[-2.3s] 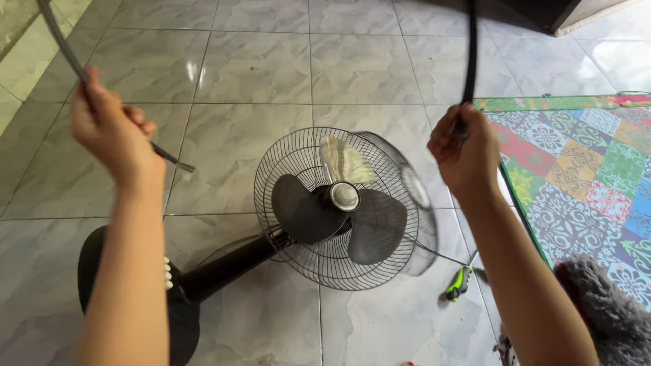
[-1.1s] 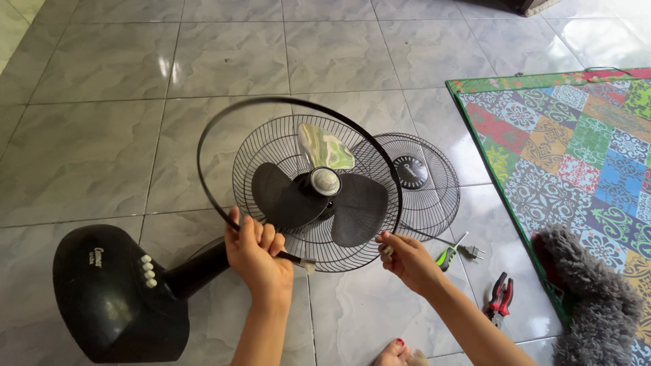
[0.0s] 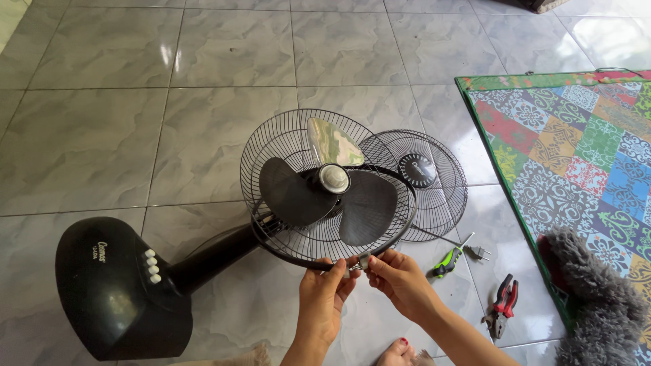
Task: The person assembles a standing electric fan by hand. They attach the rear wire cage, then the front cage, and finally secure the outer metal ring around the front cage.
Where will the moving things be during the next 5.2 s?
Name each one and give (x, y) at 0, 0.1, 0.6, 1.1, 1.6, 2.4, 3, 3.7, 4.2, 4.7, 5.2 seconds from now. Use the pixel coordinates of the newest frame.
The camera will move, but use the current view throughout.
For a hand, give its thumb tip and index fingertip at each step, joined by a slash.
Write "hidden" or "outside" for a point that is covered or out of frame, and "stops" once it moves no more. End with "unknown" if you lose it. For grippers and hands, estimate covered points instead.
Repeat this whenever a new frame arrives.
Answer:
black flexible fan guard ring: (341, 166) (341, 165) (340, 166) (335, 166) (304, 142) (305, 133) (305, 136) (305, 131) stops
small gray ring clip: (364, 262) (364, 262) (365, 265) (366, 264) (367, 264) (378, 271) (373, 265) hidden hidden hidden hidden
left hand: (340, 261)/(334, 264) (339, 262)/(333, 264) (350, 272)/(333, 267) (352, 272)/(335, 267) (362, 272)/(363, 258) (374, 275)/(377, 265) (376, 272)/(375, 263) (371, 269)/(369, 266) (374, 270)/(371, 269) (372, 265)/(367, 260) (370, 263)/(365, 259)
right hand: (374, 256)/(372, 262) (373, 258)/(371, 263) (372, 266)/(368, 264) (383, 260)/(377, 263) (381, 259)/(375, 264) (391, 270)/(391, 264) (387, 270)/(392, 254) (375, 256)/(365, 252) (376, 265)/(365, 260) (374, 261)/(356, 253) (374, 259)/(364, 237)

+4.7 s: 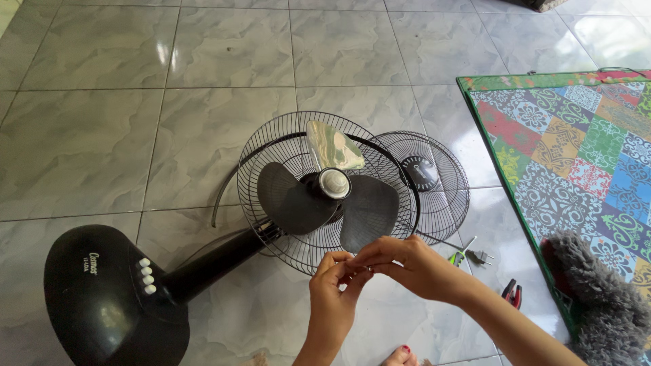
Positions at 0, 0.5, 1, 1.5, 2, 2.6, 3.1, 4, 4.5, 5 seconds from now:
left hand: (371, 272)/(366, 267) (370, 271)/(364, 266) (365, 261)/(360, 256) (365, 261)/(358, 258) (366, 260)/(360, 257) (360, 262)/(358, 255) (361, 260)/(357, 254) (360, 261)/(357, 254) (362, 258)/(358, 256) (369, 273)/(363, 256)
right hand: (374, 270)/(356, 261) (374, 267)/(364, 245) (368, 259)/(360, 233) (372, 257)/(363, 241) (372, 256)/(366, 243) (366, 259)/(364, 254) (373, 269)/(371, 247) (365, 270)/(363, 251) (371, 256)/(362, 250) (369, 258)/(365, 254)

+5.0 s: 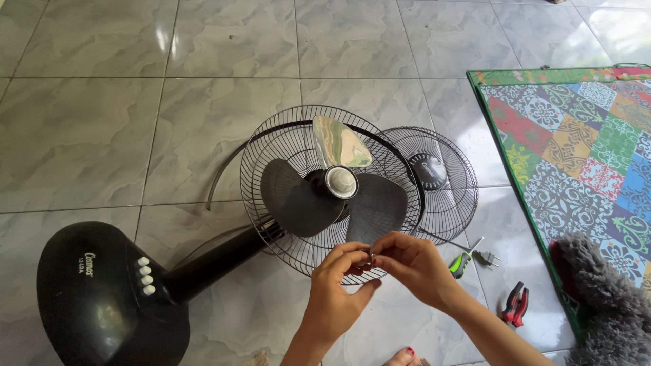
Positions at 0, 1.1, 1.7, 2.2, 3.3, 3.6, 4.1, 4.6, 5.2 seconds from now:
left hand: (377, 279)/(371, 261) (367, 264)/(365, 257) (368, 263)/(365, 257) (369, 266)/(365, 259) (368, 267)/(366, 262) (368, 267)/(364, 262) (368, 262)/(363, 256) (365, 261)/(363, 241) (373, 264)/(371, 246)
right hand: (376, 262)/(372, 257) (379, 261)/(367, 249) (376, 253)/(368, 254) (377, 259)/(367, 241) (375, 256)/(368, 247) (380, 250)/(380, 241) (376, 266)/(371, 260) (384, 265)/(385, 256) (383, 263)/(385, 253)

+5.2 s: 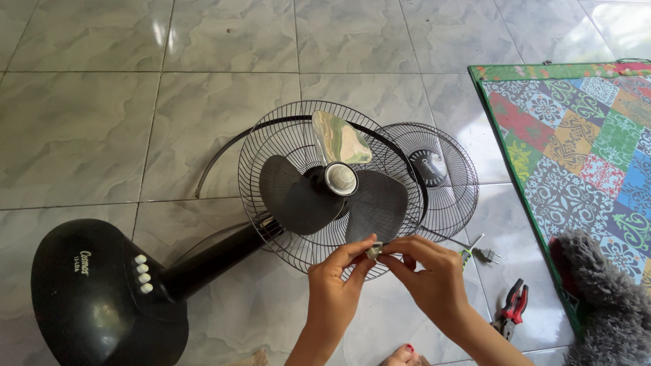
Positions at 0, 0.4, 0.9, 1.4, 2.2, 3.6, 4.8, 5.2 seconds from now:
black flexible fan guard ring: (308, 118) (308, 118) (309, 123) (309, 123) (310, 123) (305, 120) (360, 136) (320, 79)
small gray ring clip: (373, 250) (374, 250) (378, 253) (374, 253) (353, 249) (364, 250) hidden hidden
left hand: (374, 260)/(372, 242) (374, 260)/(370, 246) (373, 265)/(373, 256) (371, 263)/(370, 256) (348, 254)/(352, 247) (362, 256)/(357, 250) (233, 226)/(225, 228) (197, 113)/(205, 127)
right hand: (384, 259)/(386, 249) (385, 259)/(390, 257) (382, 267)/(383, 257) (401, 243)/(394, 227) (368, 238)/(359, 240) (368, 264)/(364, 234) (459, 251)/(455, 234) (462, 212)/(459, 200)

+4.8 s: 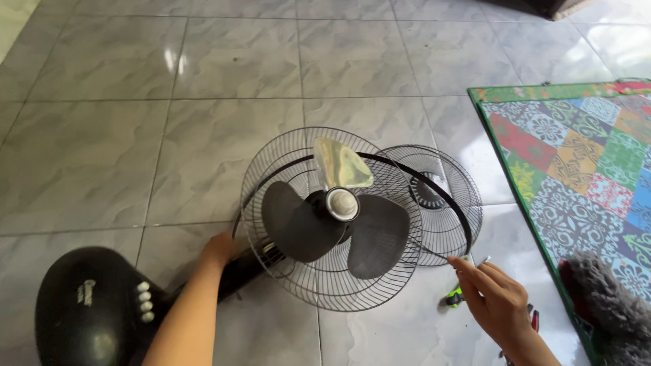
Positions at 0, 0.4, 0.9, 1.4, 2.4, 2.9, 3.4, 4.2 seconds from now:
black flexible fan guard ring: (361, 155) (322, 101) (336, 72) (332, 107) (324, 115) stops
left hand: (237, 242)/(229, 244) (205, 133)/(211, 146) (273, 119)/(281, 109) (415, 256)/(411, 240) (412, 261)/(406, 243) (404, 256)/(399, 239) (398, 249)/(398, 231) (385, 235)/(383, 221)
right hand: (460, 270)/(455, 253) (463, 230)/(459, 218) (490, 234)/(488, 224) (459, 279)/(454, 260) (449, 292)/(430, 277) (452, 301)/(406, 282) (438, 304)/(430, 287) (413, 272)/(409, 252)

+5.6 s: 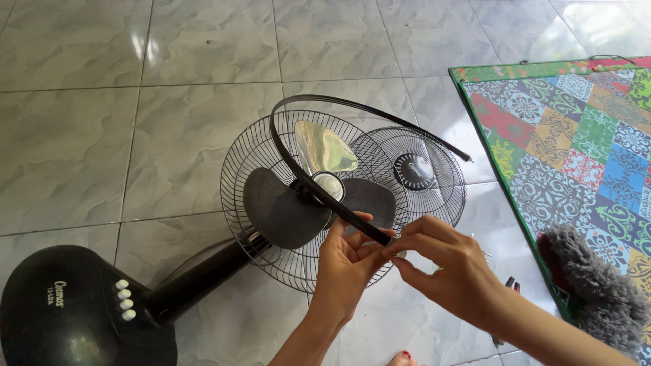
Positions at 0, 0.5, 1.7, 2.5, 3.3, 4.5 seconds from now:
black flexible fan guard ring: (302, 98) (301, 99) (310, 96) (319, 90) (314, 96) (312, 95)
small gray ring clip: hidden (391, 246) hidden (384, 263) (364, 259) hidden
left hand: (389, 246)/(371, 218) (387, 249)/(370, 220) (384, 258)/(360, 220) (379, 270)/(375, 252) (360, 267)/(360, 248) (369, 270)/(375, 257)
right hand: (398, 265)/(391, 251) (417, 281)/(388, 258) (408, 272)/(386, 253) (393, 277)/(406, 273) (419, 268)/(420, 260) (386, 277)/(384, 274)

